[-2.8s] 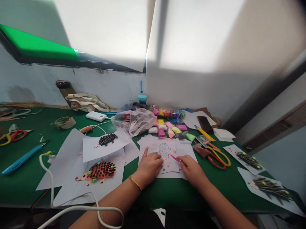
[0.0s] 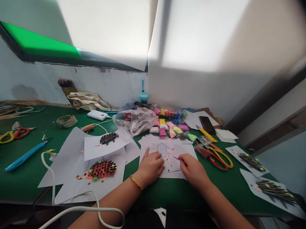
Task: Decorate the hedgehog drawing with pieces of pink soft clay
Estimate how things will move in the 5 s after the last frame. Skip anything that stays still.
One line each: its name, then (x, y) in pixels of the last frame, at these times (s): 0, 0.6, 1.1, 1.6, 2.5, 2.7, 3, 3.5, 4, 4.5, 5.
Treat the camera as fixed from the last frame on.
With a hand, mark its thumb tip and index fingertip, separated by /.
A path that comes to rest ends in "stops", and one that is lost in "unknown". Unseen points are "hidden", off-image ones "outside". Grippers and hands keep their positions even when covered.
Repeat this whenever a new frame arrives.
pink clay sculpting tool: (177, 159) (183, 162) (179, 163) (178, 166) (178, 170) (178, 170) (178, 171) (179, 172) (178, 169) (178, 171) (180, 166)
right hand: (181, 161)/(177, 161) (178, 160)/(177, 163) (175, 161)/(173, 162) (175, 164)/(174, 165) (177, 167)/(176, 170) (177, 167)/(176, 170) (178, 168)/(177, 171) (178, 169)/(177, 171) (177, 166)/(175, 168) (177, 168)/(176, 171) (177, 164)/(173, 164)

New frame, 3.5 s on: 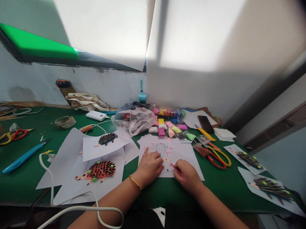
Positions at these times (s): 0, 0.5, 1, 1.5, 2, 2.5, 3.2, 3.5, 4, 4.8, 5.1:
pink clay sculpting tool: (178, 171) (177, 168) (177, 170) (179, 165) (179, 167) (177, 170) (174, 175) (176, 172) (185, 154) (181, 165) (182, 160)
paper with hedgehog outline drawing: (162, 153) (162, 153) (162, 153) (162, 153) (163, 153) (166, 153) (168, 153) (168, 153) (168, 154) (169, 156) (169, 156)
left hand: (162, 167)/(163, 164) (162, 167)/(163, 164) (162, 167)/(163, 164) (162, 166)/(163, 164) (158, 160)/(160, 162) (158, 162)/(157, 162) (155, 158)/(154, 159) (155, 160)/(159, 160) stops
right hand: (177, 168)/(176, 171) (176, 166)/(174, 168) (176, 167)/(175, 170) (176, 163)/(172, 163) (175, 166)/(172, 165) (174, 169)/(171, 168) (172, 173)/(168, 172) (172, 170)/(169, 169) (181, 153)/(178, 148) (176, 165)/(179, 168) (178, 160)/(179, 162)

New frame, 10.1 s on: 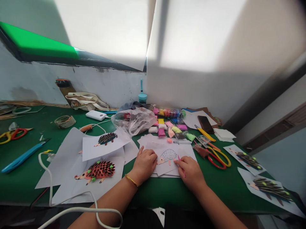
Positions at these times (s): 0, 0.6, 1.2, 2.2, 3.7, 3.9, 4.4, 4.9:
left hand: (155, 160)/(157, 161) (156, 160)/(157, 161) (156, 160)/(157, 161) (155, 160)/(157, 161) (155, 159)/(157, 160) (156, 159)/(159, 159) (170, 172)/(171, 166) (173, 181)/(173, 173)

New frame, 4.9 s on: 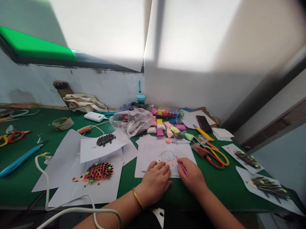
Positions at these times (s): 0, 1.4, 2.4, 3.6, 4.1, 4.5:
left hand: (172, 182)/(171, 173) (160, 143)/(161, 141) (174, 186)/(176, 176) (174, 186)/(175, 178) (174, 185)/(174, 177) (174, 186)/(175, 175)

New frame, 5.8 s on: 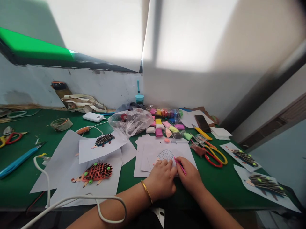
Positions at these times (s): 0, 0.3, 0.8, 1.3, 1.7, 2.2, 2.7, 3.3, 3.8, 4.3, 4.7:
left hand: (174, 185)/(174, 172) (173, 185)/(173, 176) (175, 180)/(175, 168) (165, 165)/(171, 161) (165, 163)/(172, 160) (168, 172)/(172, 167) (168, 174)/(171, 170) (168, 175)/(171, 170) (168, 176)/(171, 170) (168, 175)/(170, 170) (170, 176)/(173, 170)
right hand: (178, 164)/(175, 161) (178, 164)/(176, 164) (179, 163)/(176, 162) (178, 163)/(176, 162) (178, 163)/(176, 162) (178, 165)/(176, 165) (177, 167)/(173, 167) (177, 167)/(174, 168) (176, 169)/(174, 170) (177, 168)/(174, 169) (178, 164)/(176, 164)

